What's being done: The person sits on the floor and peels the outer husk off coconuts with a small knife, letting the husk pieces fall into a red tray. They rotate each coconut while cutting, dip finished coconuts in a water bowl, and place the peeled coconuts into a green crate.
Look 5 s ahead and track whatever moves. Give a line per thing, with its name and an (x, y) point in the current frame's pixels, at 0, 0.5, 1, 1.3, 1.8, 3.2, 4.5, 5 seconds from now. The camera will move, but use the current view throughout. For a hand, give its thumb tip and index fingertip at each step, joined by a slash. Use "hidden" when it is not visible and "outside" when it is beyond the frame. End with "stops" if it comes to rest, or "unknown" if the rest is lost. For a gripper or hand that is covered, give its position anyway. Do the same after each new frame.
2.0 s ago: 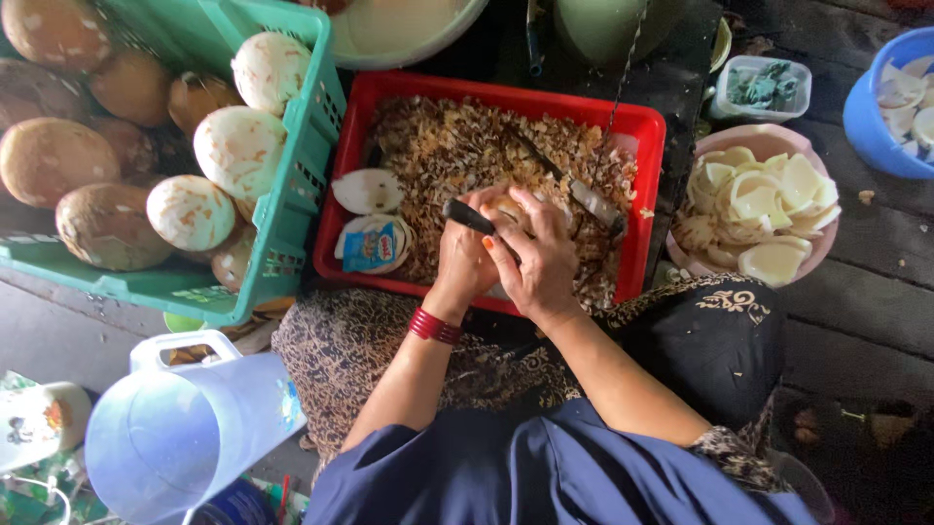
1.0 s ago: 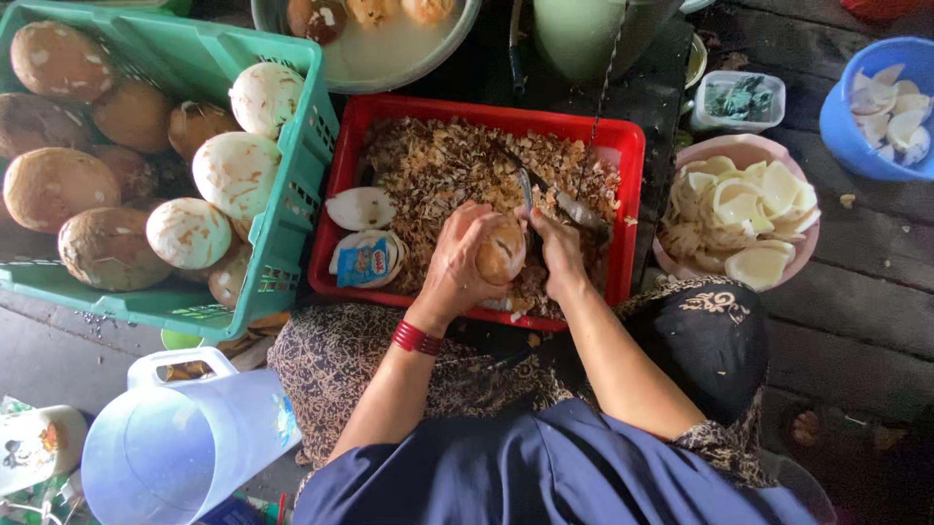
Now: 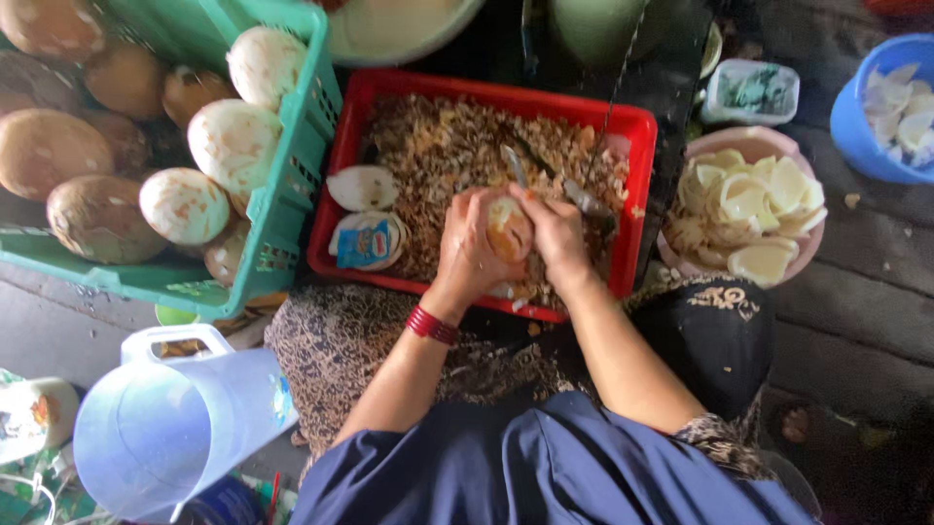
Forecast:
pale peeled coconut: (506, 230) (497, 229) (494, 223) (497, 225) (501, 230) (499, 220) stops
small dark peeling knife: (518, 175) (527, 175) (490, 190) (487, 188) (531, 174) (470, 224) (507, 179) (509, 173)
left hand: (525, 266)/(500, 194) (523, 266)/(487, 190) (523, 252)/(489, 186) (519, 260)/(491, 190) (517, 254)/(498, 198) (517, 242)/(495, 184) (514, 245)/(475, 189) (514, 238)/(482, 187)
right hand: (517, 203)/(509, 194) (534, 195)/(517, 197) (511, 209)/(509, 195) (515, 205)/(514, 205) (532, 198)/(522, 197) (498, 219)/(499, 205) (505, 216)/(504, 206) (505, 212)/(508, 210)

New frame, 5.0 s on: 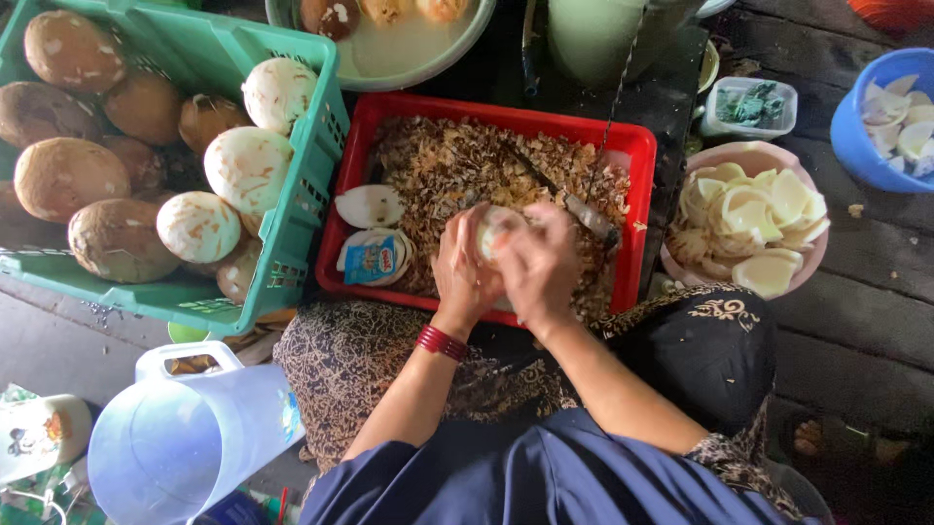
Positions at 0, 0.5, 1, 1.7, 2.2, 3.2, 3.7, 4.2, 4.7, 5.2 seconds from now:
small dark peeling knife: (512, 189) (514, 184) (470, 245) (480, 214) (525, 187) (523, 188) (532, 200) (525, 190) (509, 203) (506, 189)
left hand: (518, 252)/(485, 203) (526, 287)/(469, 212) (517, 259)/(488, 204) (524, 267)/(500, 209) (525, 272)/(493, 206) (526, 261)/(491, 210) (530, 276)/(490, 218) (522, 280)/(475, 208) (523, 267)/(484, 201) (524, 274)/(496, 209)
right hand: (509, 227)/(512, 225) (529, 213)/(519, 204) (505, 243)/(503, 228) (500, 223)/(498, 213) (528, 224)/(519, 222) (515, 219)/(521, 209) (543, 215)/(532, 217) (539, 214)/(523, 213) (517, 224)/(510, 218) (509, 218)/(503, 217)

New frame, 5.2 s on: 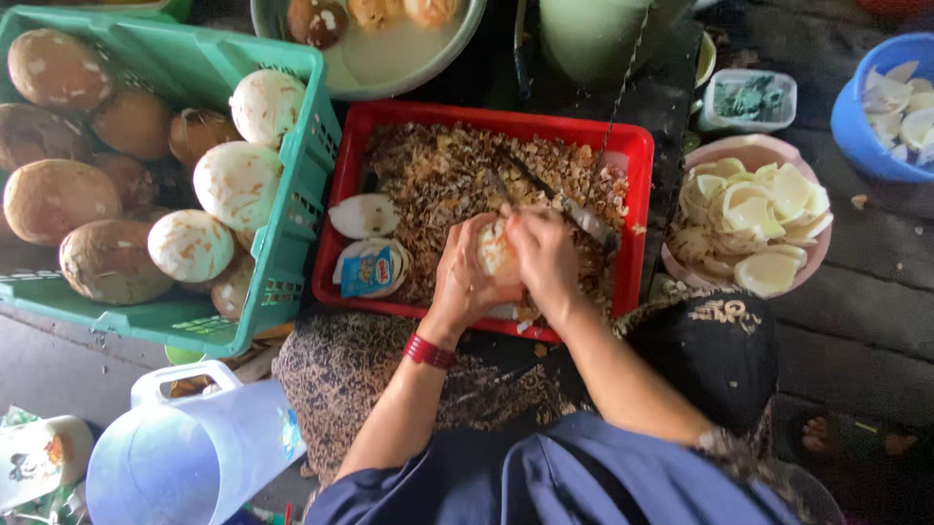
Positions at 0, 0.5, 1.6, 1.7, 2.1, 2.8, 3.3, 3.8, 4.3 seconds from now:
pale peeled coconut: (498, 249) (496, 249) (497, 244) (501, 243) (500, 239) (499, 244) (498, 247) (397, 231) (446, 224)
small dark peeling knife: (502, 194) (469, 210) (463, 261) (462, 266) (455, 233) (485, 238) (535, 219) (532, 267) (532, 267)
large knife with wrapped handle: (556, 197) (556, 197) (556, 197) (556, 197) (556, 197) (556, 197) (556, 197) (550, 187) (517, 187)
left hand: (523, 281)/(492, 215) (529, 287)/(497, 214) (527, 278)/(491, 211) (522, 266)/(494, 209) (524, 274)/(495, 212) (524, 271)/(480, 214) (525, 277)/(480, 215) (351, 244)/(402, 203) (398, 218)/(441, 197)
right hand: (506, 224)/(500, 223) (505, 230)/(504, 221) (512, 246)/(512, 242) (495, 251)/(498, 243) (493, 237)/(492, 223) (521, 234)/(516, 220) (530, 215)/(532, 215) (565, 222)/(585, 208) (544, 261)/(555, 239)

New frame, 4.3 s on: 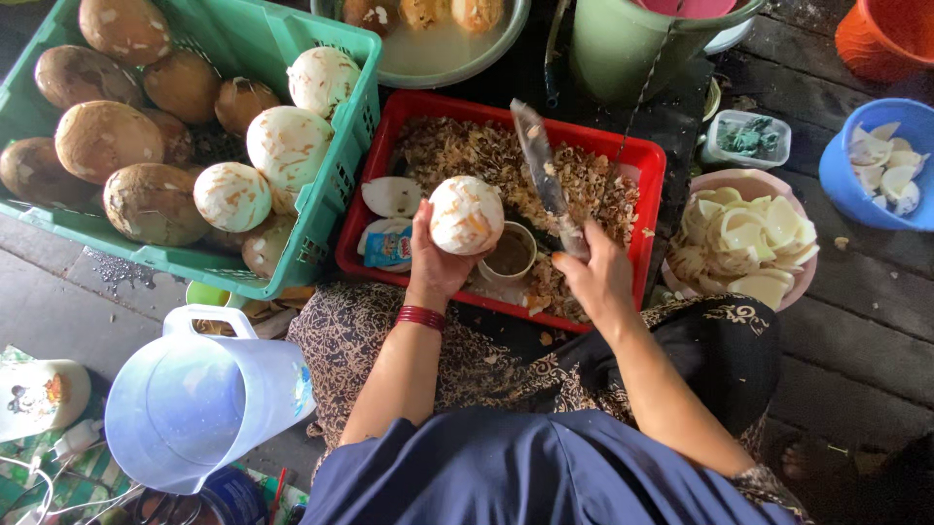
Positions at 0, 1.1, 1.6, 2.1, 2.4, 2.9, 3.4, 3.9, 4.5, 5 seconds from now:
pale peeled coconut: (466, 214) (465, 201) (456, 210) (460, 221) (463, 215) (507, 236) (507, 244) (523, 261) (494, 242) (506, 201)
large knife with wrapped handle: (546, 175) (485, 247) (489, 224) (473, 227) (515, 175) (552, 204) stops
left hand: (422, 202)/(463, 189) (424, 218)/(462, 193) (403, 185)/(460, 183) (403, 191)/(467, 190) (436, 206)/(458, 193) (523, 263)/(499, 204) (531, 278)/(501, 217) (524, 290)/(513, 226) (451, 230)/(472, 192) (503, 222)/(484, 160)
right hand: (555, 257)/(568, 238) (488, 275)/(490, 269) (513, 272)/(520, 269) (499, 273)/(510, 274) (527, 248)/(535, 241) (524, 284)/(506, 216) (527, 258)/(506, 223) (547, 275)/(518, 234) (526, 244)/(531, 221) (522, 213)/(526, 163)

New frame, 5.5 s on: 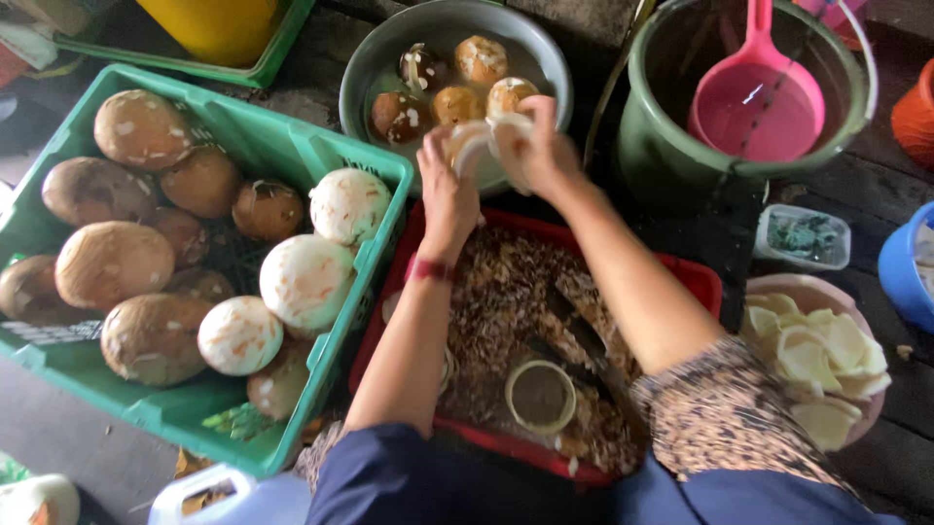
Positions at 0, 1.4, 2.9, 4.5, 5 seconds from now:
pale peeled coconut: (489, 149) (474, 136) (872, 369) hidden hidden
large tan coconut: (480, 60) (480, 60) hidden (496, 58) (506, 63)
left hand: (467, 167)/(450, 128) (448, 143)/(437, 98) (503, 295)/(494, 262) (486, 295)/(477, 277) (481, 293)/(475, 277)
right hand: (515, 139)/(525, 91) (486, 112)/(481, 79) (841, 339)/(831, 326) (497, 67)/(495, 54) (479, 76)/(476, 29)

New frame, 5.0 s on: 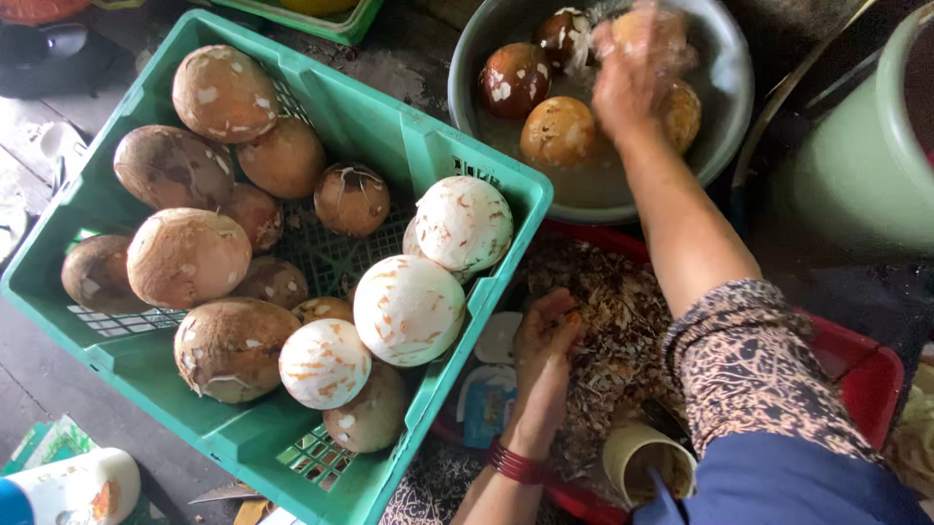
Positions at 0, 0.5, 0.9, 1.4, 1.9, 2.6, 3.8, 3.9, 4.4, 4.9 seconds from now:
small dark peeling knife: (700, 436) (700, 436) (700, 436) (700, 436) (700, 436) (700, 436) (700, 436) (700, 436) (726, 470) (739, 435)
large tan coconut: (642, 39) (626, 60) (629, 66) (649, 73) (641, 69) hidden hidden hidden hidden hidden
small orange-brown coconut: (560, 133) (560, 133) (560, 133) (560, 133) (563, 122) (596, 109) (619, 371) (653, 412) (659, 464) (655, 475)
left hand: (574, 318)/(565, 295) (576, 319)/(563, 291) (578, 310)/(565, 282) (598, 303)/(584, 276) (607, 305)/(593, 276) (607, 304)/(593, 276) (594, 373)/(584, 297) (635, 412)/(614, 324) (656, 473)/(637, 376) (645, 486)/(625, 373)
right hand: (604, 52)/outside (600, 40)/outside (687, 45)/(659, 24) (620, 92)/(681, 36) (544, 120)/(559, 88) (649, 72)/(619, 56) (693, 349)/(693, 311) (727, 365)/(720, 341) (690, 388)/(683, 381) (694, 384)/(689, 354)

